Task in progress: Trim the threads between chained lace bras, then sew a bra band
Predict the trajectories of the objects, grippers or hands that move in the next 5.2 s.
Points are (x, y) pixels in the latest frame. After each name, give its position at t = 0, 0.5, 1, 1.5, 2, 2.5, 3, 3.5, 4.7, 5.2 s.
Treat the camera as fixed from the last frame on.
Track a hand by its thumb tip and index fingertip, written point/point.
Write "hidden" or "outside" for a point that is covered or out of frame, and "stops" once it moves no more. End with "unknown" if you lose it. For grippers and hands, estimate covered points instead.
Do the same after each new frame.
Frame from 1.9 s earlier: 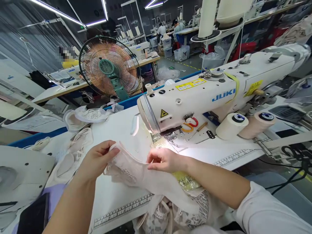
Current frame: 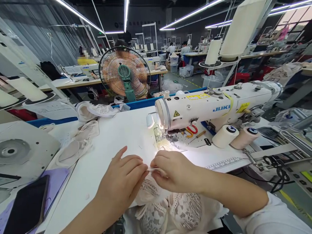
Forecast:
pale pink lace bra: (149, 182) (137, 172) (139, 179) (142, 183) (141, 182) (141, 182) (144, 176) (148, 172) (160, 173) (164, 174)
left hand: (145, 170)/(149, 172) (113, 175)/(121, 171) (117, 210)/(119, 208) (128, 217)/(126, 219) (126, 223)/(122, 215) (126, 220)/(128, 218) (127, 209)/(126, 206) unknown
right hand: (154, 173)/(153, 171) (154, 162)/(153, 164) (153, 188)/(156, 192) (156, 191)/(156, 196) (156, 191)/(156, 195) (156, 190)/(156, 195) (157, 182)/(158, 188) (157, 184)/(157, 186) (179, 171)/(181, 172) (191, 154)/(194, 159)

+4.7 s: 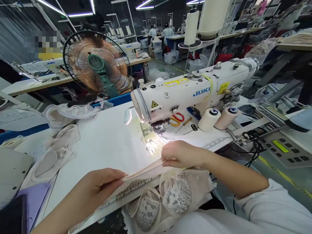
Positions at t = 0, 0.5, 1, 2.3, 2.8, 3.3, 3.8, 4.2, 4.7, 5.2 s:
pale pink lace bra: (144, 172) (142, 176) (121, 177) (131, 168) (133, 173) (131, 171) (132, 173) (133, 171) (133, 172) (131, 176)
right hand: (164, 165)/(166, 165) (172, 147)/(175, 152) (160, 144)/(157, 143) (149, 205)/(144, 193) (170, 170)/(173, 166) (137, 210)/(137, 189) (172, 166)/(173, 168) (164, 167)/(164, 168) (167, 197)/(170, 191) (172, 180)/(169, 179)

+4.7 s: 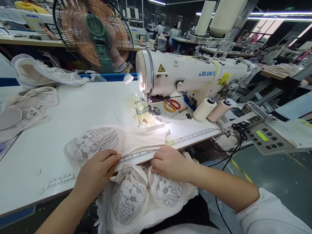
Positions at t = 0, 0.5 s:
right hand: (152, 172)/(156, 168) (161, 154)/(158, 155)

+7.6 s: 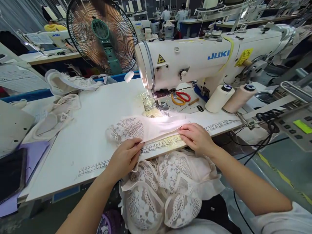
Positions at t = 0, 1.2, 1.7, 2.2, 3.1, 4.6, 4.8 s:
left hand: (140, 150)/(145, 145) (132, 157)/(141, 150) (131, 158)/(141, 149) (132, 156)/(145, 147) (131, 155)/(142, 148) (128, 156)/(143, 145) (129, 156)/(143, 145)
right hand: (182, 136)/(178, 135) (181, 138)/(175, 137) (182, 131)/(178, 133) (181, 130)/(181, 131) (181, 131)/(182, 134) (182, 131)/(181, 133) (183, 129)/(182, 131)

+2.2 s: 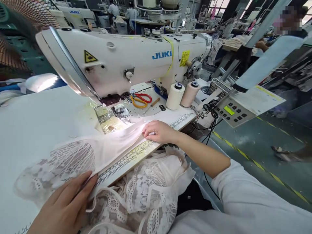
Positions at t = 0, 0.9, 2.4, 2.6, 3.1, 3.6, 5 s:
left hand: (84, 199)/(98, 180) (81, 198)/(99, 178) (77, 200)/(96, 177) (79, 199)/(96, 177) (86, 189)/(92, 184) (82, 185)/(91, 187) (74, 195)/(95, 175)
right hand: (146, 138)/(147, 140) (147, 140)/(148, 143) (147, 139)/(146, 142) (148, 137)/(147, 140) (145, 148)/(143, 145) (147, 144)/(146, 148) (150, 137)/(147, 139)

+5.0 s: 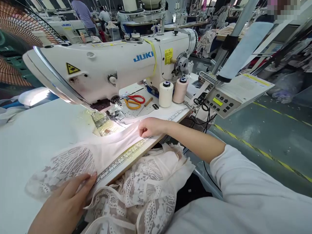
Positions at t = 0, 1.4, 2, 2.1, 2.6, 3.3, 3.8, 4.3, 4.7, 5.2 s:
pale pink lace bra: (94, 156) outside (69, 177) (75, 173) (76, 176) (61, 196) (62, 200) (60, 209) (62, 211) (68, 209)
small black metal tool: (156, 107) (156, 107) (156, 107) (156, 107) (156, 107) (126, 130) (89, 161) (87, 173) (89, 174) (86, 168)
right hand: (144, 136)/(141, 138) (75, 199)/(74, 203) (84, 165)/(85, 154) (102, 170)/(94, 153) (149, 122)/(149, 123) (153, 111)/(154, 110) (72, 168)/(80, 171) (74, 178)/(73, 181) (77, 181)/(77, 182) (73, 176)/(76, 177)

